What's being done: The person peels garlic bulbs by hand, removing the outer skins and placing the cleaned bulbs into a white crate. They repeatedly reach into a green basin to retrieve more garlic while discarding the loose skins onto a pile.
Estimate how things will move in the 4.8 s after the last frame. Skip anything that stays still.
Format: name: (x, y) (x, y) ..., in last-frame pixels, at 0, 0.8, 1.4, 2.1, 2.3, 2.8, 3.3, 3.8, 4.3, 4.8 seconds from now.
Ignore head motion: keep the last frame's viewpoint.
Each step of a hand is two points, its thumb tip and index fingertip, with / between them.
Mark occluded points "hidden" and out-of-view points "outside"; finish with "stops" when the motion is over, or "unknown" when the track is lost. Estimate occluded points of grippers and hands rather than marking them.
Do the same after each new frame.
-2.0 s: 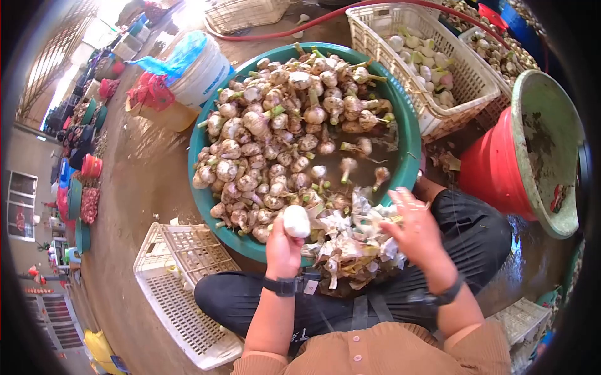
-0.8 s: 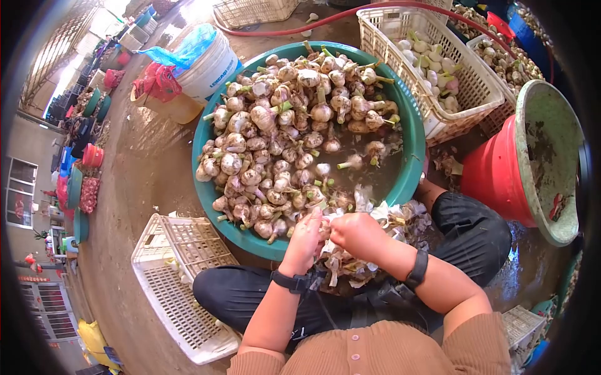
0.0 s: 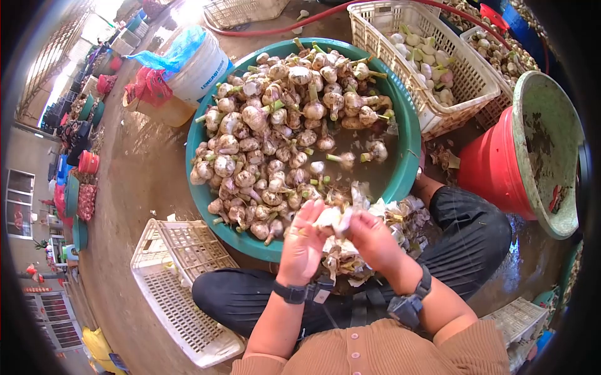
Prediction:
garlic bulb: (329, 219) (269, 238) hidden hidden hidden hidden hidden hidden hidden hidden
garlic bulb: hidden hidden (297, 205) (323, 231) (326, 226) (297, 220) (280, 224) hidden hidden hidden
large garlic bulb with green stem: hidden hidden hidden hidden hidden hidden hidden (331, 190) (308, 217) (323, 229)
left hand: (308, 219)/(308, 202) (253, 237)/(256, 229) (286, 199)/(302, 194) (322, 234)/(326, 212) (318, 234)/(323, 218) (276, 216)/(291, 214) (267, 222)/(277, 216) (286, 214)/(289, 202) (314, 218)/(307, 206) (324, 243)/(320, 214)
right hand: (351, 216)/(338, 217) (333, 231)/(340, 228) (310, 201)/(304, 193) (329, 215)/(325, 223) (331, 211)/(323, 218) (349, 242)/(371, 231) (307, 219)/(304, 211) (339, 169)/(340, 160) (329, 223)/(330, 224) (336, 201)/(328, 209)

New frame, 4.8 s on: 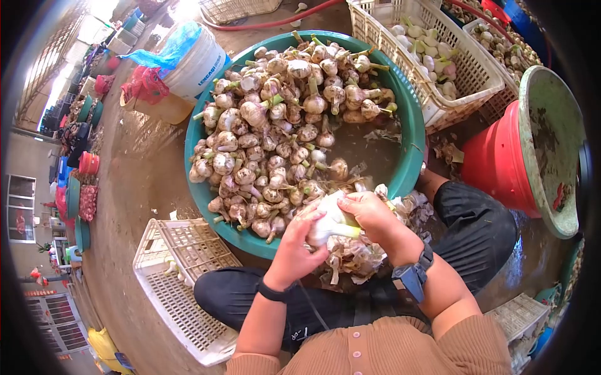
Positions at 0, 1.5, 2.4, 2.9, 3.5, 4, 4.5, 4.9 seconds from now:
large garlic bulb with green stem: (325, 228) (391, 34) hidden hidden hidden hidden hidden hidden
garlic bulb with short stem: (339, 169) (339, 169) (314, 229) (307, 232) (293, 219) (296, 234) (171, 267) hidden
small garlic bulb: hidden hidden hidden hidden hidden hidden (313, 166) (289, 224)
left hand: (327, 243)/(322, 213) (255, 206)/(264, 191) (310, 222)/(317, 221) (317, 238)/(300, 208) (277, 223)/(287, 214) (271, 224)/(291, 220) (219, 231)/(226, 227) (289, 214)/(295, 213)
right hand: (339, 199)/(330, 208) (353, 106)/(342, 108) (329, 231)/(329, 231) (327, 226)/(325, 216) (334, 254)/(322, 247) (303, 250)/(312, 246) (311, 175)/(313, 168) (319, 226)/(315, 221)

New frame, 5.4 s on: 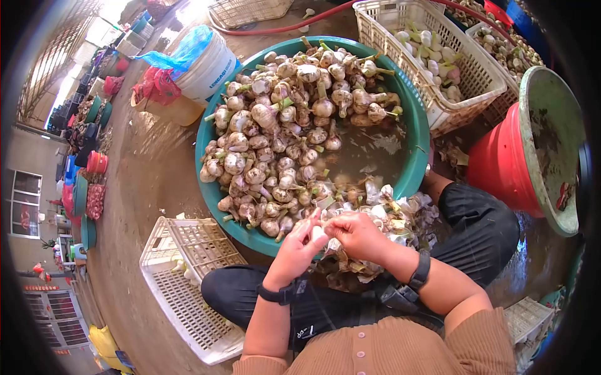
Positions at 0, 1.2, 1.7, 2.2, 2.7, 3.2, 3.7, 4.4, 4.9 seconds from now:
small garlic bulb: (318, 234) (266, 227) (172, 279) hidden hidden hidden hidden hidden hidden
garlic bulb with green stem: hidden hidden (303, 191) (302, 217) (317, 223) (282, 215) (295, 223) (310, 220) hidden
left hand: (323, 234)/(322, 214) (255, 233)/(263, 229) (285, 200)/(278, 193) (295, 203)/(301, 200) (322, 233)/(318, 209) (267, 225)/(272, 223) (287, 234)/(281, 235) (283, 226)/(296, 225) (285, 203)/(287, 198)
right hand: (326, 231)/(327, 227) (312, 250)/(307, 228) (311, 199)/(302, 173) (316, 226)/(318, 225) (328, 209)/(325, 215) (375, 240)/(370, 233) (337, 223)/(344, 221) (312, 223)/(311, 203) (316, 138)/(320, 139)

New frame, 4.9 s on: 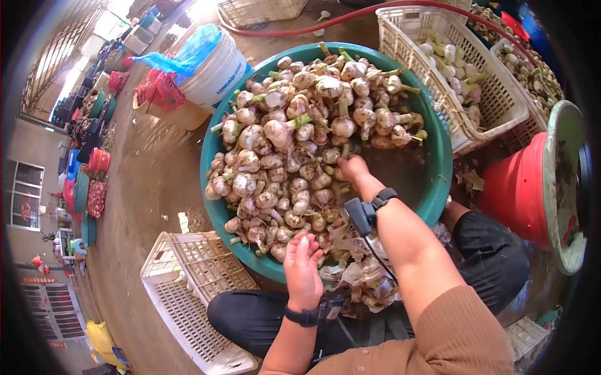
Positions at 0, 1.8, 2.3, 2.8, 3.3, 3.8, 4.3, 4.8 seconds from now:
garlic bulb with green stem: (344, 171) (300, 260) (401, 187) hidden hidden hidden hidden hidden
garlic bulb with long stem: hidden hidden hidden (339, 239) (342, 264) (343, 269) (342, 275) (342, 276)
left hand: (302, 240)/(304, 234) (285, 253)/(296, 249) (306, 245)/(325, 220) (330, 234)/(343, 237) (333, 247)/(349, 251) (338, 252)/(352, 254) (339, 254)/(348, 262) (341, 258)/(352, 259)
right hand: (334, 160)/(338, 160) (386, 294)/(405, 285) (429, 162)/(388, 164) (352, 244)/(353, 243) (350, 273)/(355, 273) (354, 276)/(355, 273) (355, 284)/(358, 286) (352, 285)/(354, 284)

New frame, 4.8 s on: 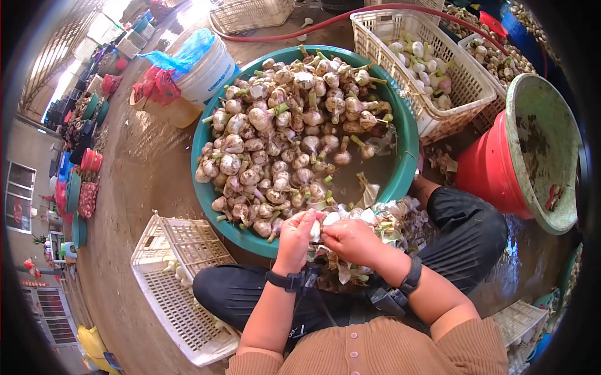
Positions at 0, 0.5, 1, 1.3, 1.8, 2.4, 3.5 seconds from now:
garlic bulb with long stem: (315, 230) (318, 234) (320, 236) (319, 239) (331, 240) (325, 247) (312, 262)
left hand: (312, 212)/(322, 214) (313, 214)/(326, 220) (326, 246)/(319, 218) (328, 249)/(323, 228) (329, 257)/(343, 239) (317, 257)/(311, 255) (319, 274)/(321, 278)
right hand: (324, 239)/(327, 239) (328, 238)/(332, 239) (333, 218)/(334, 222) (335, 250)/(335, 243) (346, 234)/(338, 238) (387, 246)/(395, 227) (337, 260)/(342, 257)

